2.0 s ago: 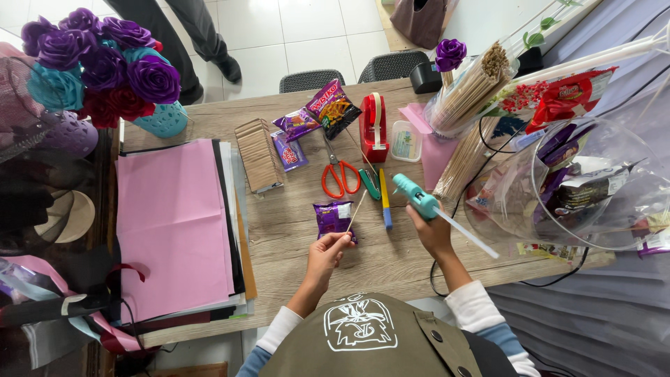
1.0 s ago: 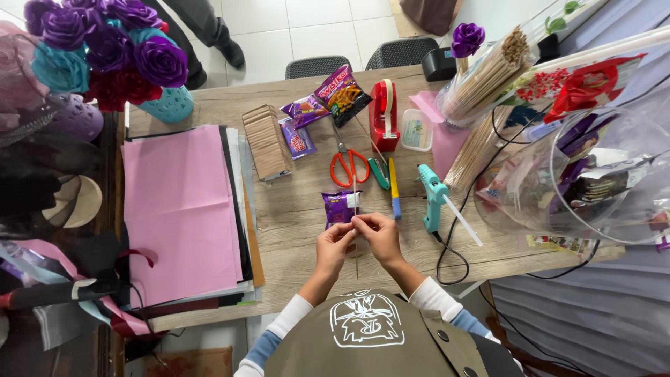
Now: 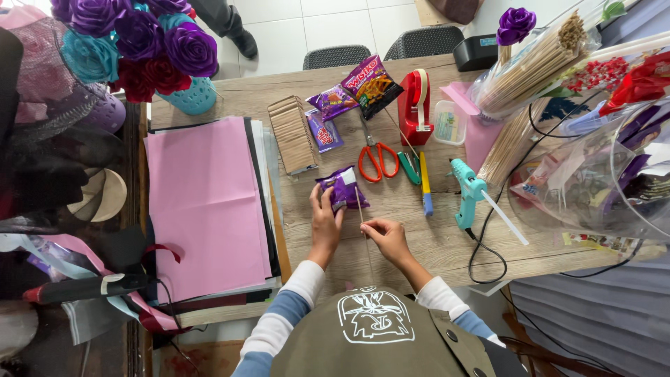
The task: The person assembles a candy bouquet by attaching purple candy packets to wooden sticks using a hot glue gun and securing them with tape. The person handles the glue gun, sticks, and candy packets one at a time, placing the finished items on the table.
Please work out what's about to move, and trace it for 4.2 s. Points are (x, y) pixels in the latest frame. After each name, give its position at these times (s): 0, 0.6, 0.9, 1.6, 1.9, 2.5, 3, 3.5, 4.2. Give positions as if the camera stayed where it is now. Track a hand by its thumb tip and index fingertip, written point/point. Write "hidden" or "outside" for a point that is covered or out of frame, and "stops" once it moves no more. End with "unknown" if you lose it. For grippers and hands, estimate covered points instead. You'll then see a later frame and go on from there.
thin wooden stick: (364, 232) (357, 227) (358, 227) (358, 228) (358, 227) (358, 229) (353, 220) (359, 222) (359, 222)
left hand: (344, 209)/(332, 188) (344, 211)/(332, 185) (344, 211)/(332, 184) (344, 211)/(331, 184) (352, 225)/(346, 201) (348, 225)/(352, 206) (346, 224)/(353, 206) (411, 154)/(419, 126) (409, 157)/(425, 126)
right hand: (362, 227)/(360, 224) (356, 222)/(354, 219) (355, 222)/(353, 220) (356, 223)/(353, 222) (357, 222)/(354, 221) (356, 222)/(354, 221) (353, 224)/(357, 220) (429, 131)/(429, 125) (423, 124)/(424, 126)

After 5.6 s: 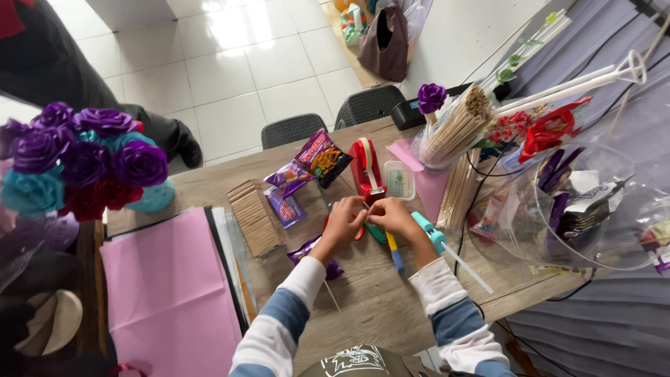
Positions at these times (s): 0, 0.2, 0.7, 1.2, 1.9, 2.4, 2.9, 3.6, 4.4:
small piece of clear tape: (366, 209) (341, 241) (316, 271) (316, 268) (314, 264) (314, 263) (313, 263) (313, 265) (316, 253)
left hand: (367, 213)/(366, 198) (346, 244)/(342, 244) (313, 271)/(313, 272) (314, 271)/(310, 271) (310, 266)/(309, 269) (313, 265)/(306, 269) (314, 263)/(303, 266) (308, 266)/(303, 265) (305, 263)/(293, 251)
right hand: (369, 220)/(366, 217) (349, 251)/(346, 248) (321, 273)/(320, 266) (320, 268)/(324, 255) (320, 266)/(323, 254) (318, 266)/(323, 255) (316, 265)/(324, 253) (321, 268)/(326, 256) (323, 257)/(330, 243)

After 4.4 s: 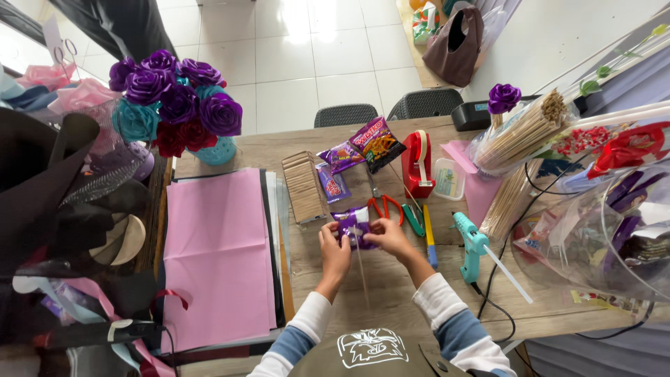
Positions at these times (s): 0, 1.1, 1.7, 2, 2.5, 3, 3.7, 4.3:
purple candy packet: (354, 228) (384, 145) stops
purple candy packet: (341, 156) (367, 206) (376, 249) (375, 248) (391, 253) (397, 253) (406, 252) (406, 252)
thin wooden stick: (361, 267) (385, 184) stops
small piece of clear tape: (356, 231) (385, 147) stops
left hand: (344, 239)/(336, 225) (357, 232)/(347, 220) (359, 268)/(359, 254) (370, 267)/(362, 254) (388, 262)/(392, 236) (533, 166)/(552, 125) (520, 164)/(541, 126) (559, 162)/(576, 153)
right hand: (361, 237)/(369, 227) (374, 219)/(372, 215) (384, 248)/(393, 240) (384, 249)/(393, 241) (424, 258)/(422, 253) (565, 124)/(560, 124) (540, 128)/(540, 127) (602, 136)/(616, 140)

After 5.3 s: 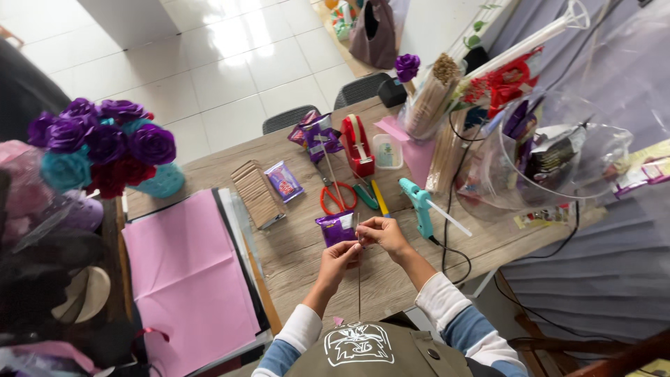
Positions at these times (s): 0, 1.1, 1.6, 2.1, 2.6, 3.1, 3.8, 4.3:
thin wooden stick: (359, 264) (367, 236) (366, 237) (368, 237) (368, 239) (372, 238) (369, 247) (359, 250)
left hand: (360, 246)/(361, 243) (373, 218)/(373, 213) (374, 218)/(373, 213) (375, 219)/(375, 215) (375, 221)/(374, 216) (377, 222)/(375, 218) (359, 227)/(360, 221) (337, 244)/(328, 222)
right hand: (357, 228)/(358, 226) (409, 219)/(410, 218) (407, 217)/(413, 223) (411, 212)/(417, 218) (412, 208)/(418, 212) (407, 203)/(415, 202) (370, 246)/(366, 245) (358, 249)/(355, 248)

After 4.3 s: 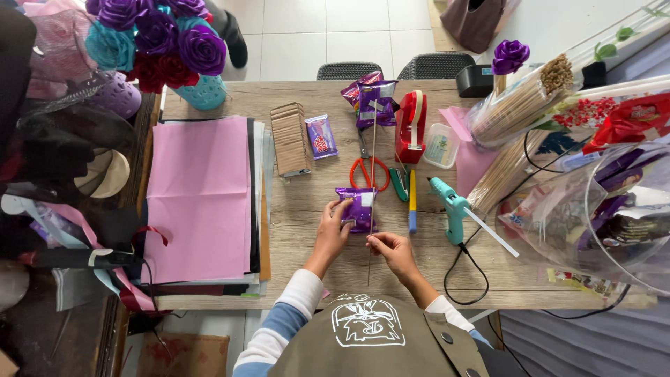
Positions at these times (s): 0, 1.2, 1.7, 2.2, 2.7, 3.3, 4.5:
purple candy packet: (357, 209) (337, 194) (338, 194) (337, 194) (338, 193) (338, 193) (333, 188)
thin wooden stick: (371, 239) (351, 227) (351, 226) (350, 226) (350, 226) (350, 225) (358, 238)
left hand: (351, 224)/(351, 200) (328, 218)/(330, 195) (328, 219)/(330, 195) (328, 219)/(331, 195) (328, 218)/(331, 195) (328, 219)/(331, 195) (403, 173)/(410, 143)
right hand: (370, 238)/(368, 235) (353, 235)/(349, 234) (351, 236)/(348, 235) (352, 236)/(348, 235) (352, 235)/(349, 237) (352, 234)/(350, 238) (418, 141)/(417, 144)

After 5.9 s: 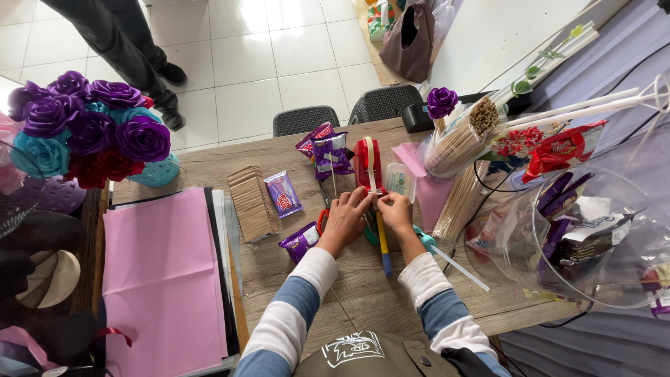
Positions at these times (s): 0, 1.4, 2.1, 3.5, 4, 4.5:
thin wooden stick: (337, 301) (337, 301) (320, 282) stops
small piece of clear tape: (375, 195) (311, 261) (305, 254) stops
left hand: (359, 220)/(373, 193) (305, 263)/(303, 263) (300, 256)/(297, 259) (301, 253)/(288, 255) (290, 253)/(282, 254) (295, 251)/(283, 256)
right hand: (377, 202)/(378, 201) (315, 263)/(318, 247) (311, 255)/(313, 241) (308, 254)/(312, 239) (311, 256)/(315, 242) (310, 257)/(317, 243)

